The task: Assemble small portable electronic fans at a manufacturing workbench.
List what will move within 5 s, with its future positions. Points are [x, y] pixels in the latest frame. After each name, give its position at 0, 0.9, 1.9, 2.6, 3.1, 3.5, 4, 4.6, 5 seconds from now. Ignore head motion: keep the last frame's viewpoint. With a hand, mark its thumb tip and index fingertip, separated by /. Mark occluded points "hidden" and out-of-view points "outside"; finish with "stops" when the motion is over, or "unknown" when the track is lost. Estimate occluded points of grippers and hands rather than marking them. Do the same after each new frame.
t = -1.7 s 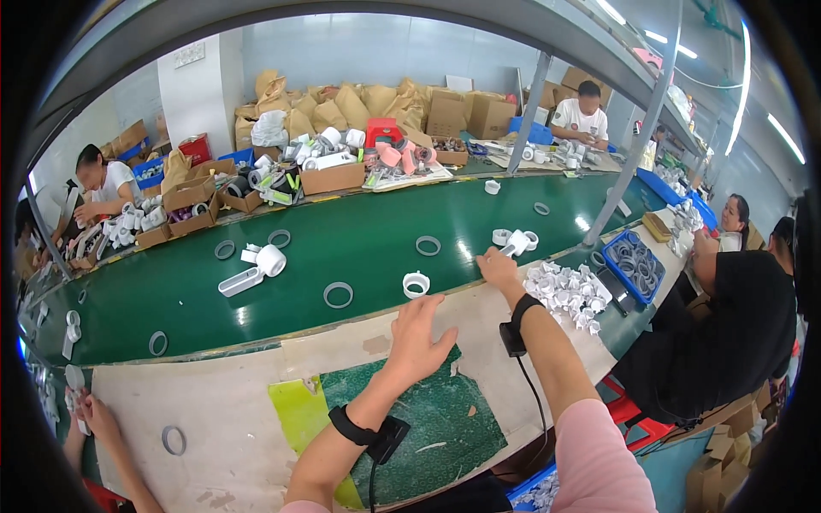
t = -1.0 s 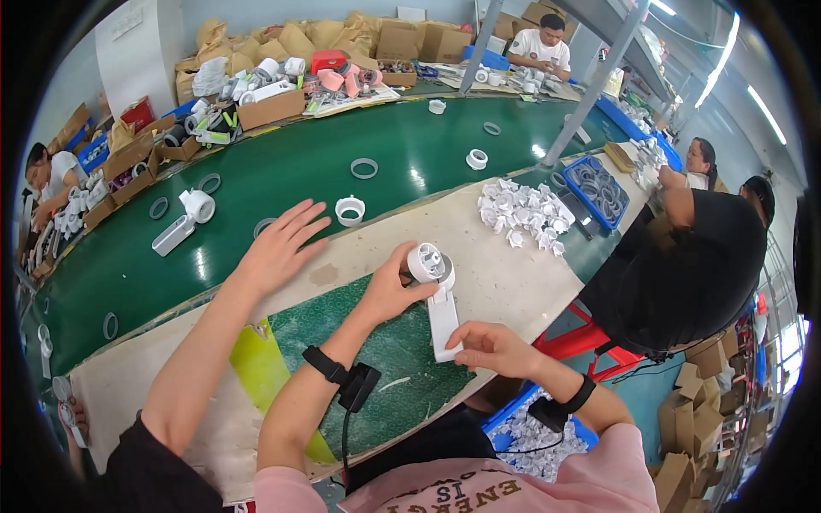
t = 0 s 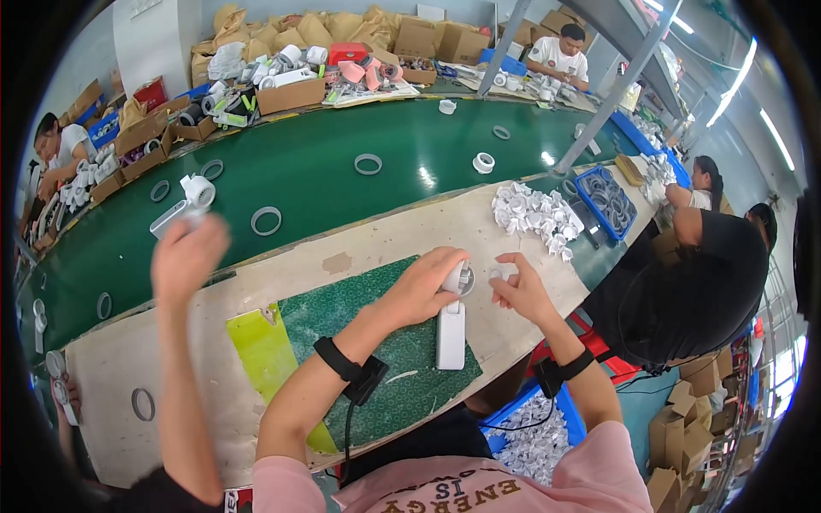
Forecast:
white handheld fan body: [453, 308] [463, 311] [460, 315] [286, 185] [285, 159] stops
left hand: [454, 296]/[470, 255] [470, 309]/[484, 260] [473, 293]/[460, 248] [358, 205]/[339, 169] [448, 283]/[450, 275] [435, 287]/[437, 279] stops
right hand: [497, 280]/[499, 262] [484, 300]/[490, 267] [457, 285]/[480, 254] [480, 300]/[487, 279] [491, 294]/[490, 291] [482, 295]/[482, 290] stops

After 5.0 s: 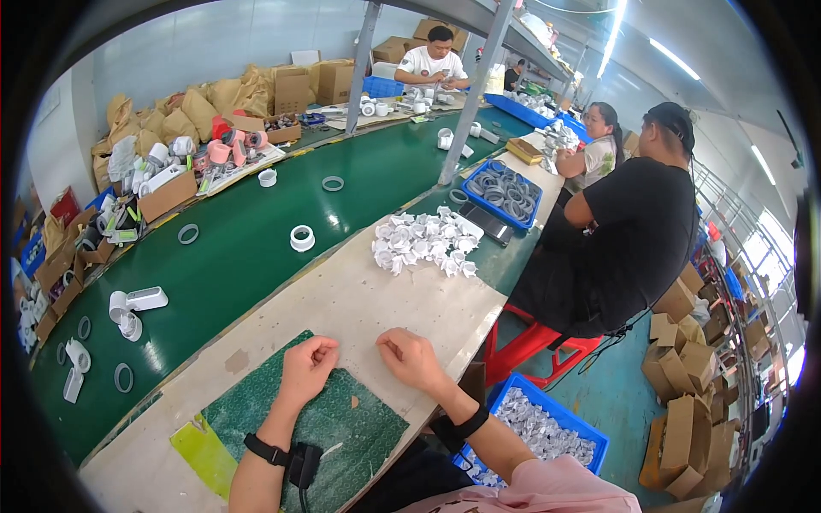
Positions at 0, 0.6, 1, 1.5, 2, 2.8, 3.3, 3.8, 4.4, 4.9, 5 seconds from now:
right hand: [385, 347]/[384, 344] [385, 346]/[384, 342] [386, 346]/[385, 344] [386, 346]/[384, 342] [387, 347]/[385, 344] [388, 346]/[387, 343] [388, 344]/[386, 341] [374, 340]/[375, 339] [342, 364]/[352, 346] [363, 380]/[369, 368] [366, 386]/[371, 374]

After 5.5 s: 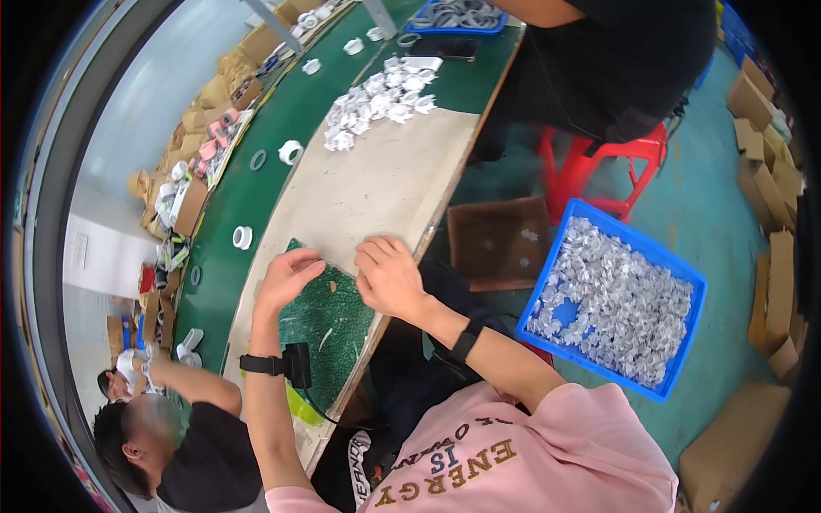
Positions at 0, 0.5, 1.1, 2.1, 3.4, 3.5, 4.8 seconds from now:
white round fan housing with gray rim: [242, 237] [242, 237] [242, 237] [224, 279] [206, 353] stops
white round fan housing: [291, 153] [291, 153] [287, 170] hidden [214, 329] stops
left hand: [323, 265]/[319, 255] [323, 237]/[330, 243] [313, 221]/[323, 219] [335, 195]/[342, 186] [315, 227]/[325, 221] [315, 229]/[325, 223] [323, 218]/[326, 208]
right hand: [364, 276]/[364, 262] [380, 270]/[371, 262] [306, 165]/[290, 153] [252, 262]/[240, 239] [301, 219]/[304, 220] [300, 221]/[304, 222] [309, 199]/[316, 204]

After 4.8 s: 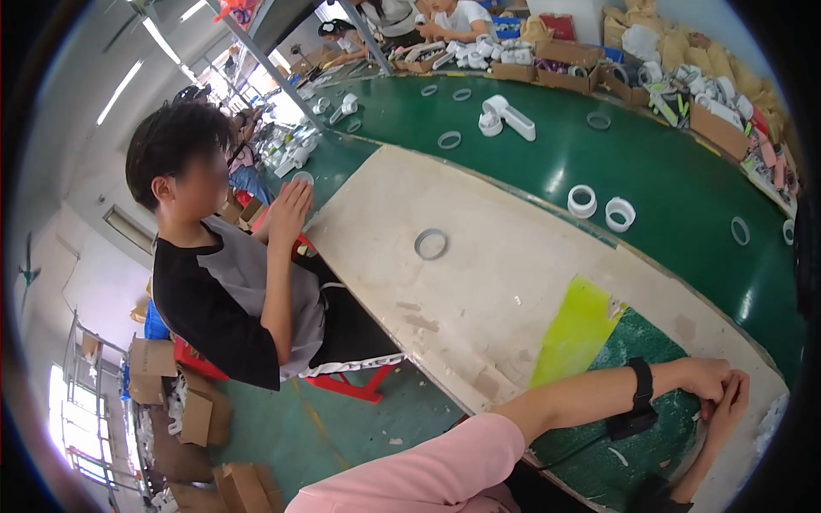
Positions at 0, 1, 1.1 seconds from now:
right hand: [737, 378]/[730, 379] [728, 391]/[726, 383] [727, 392]/[725, 383]

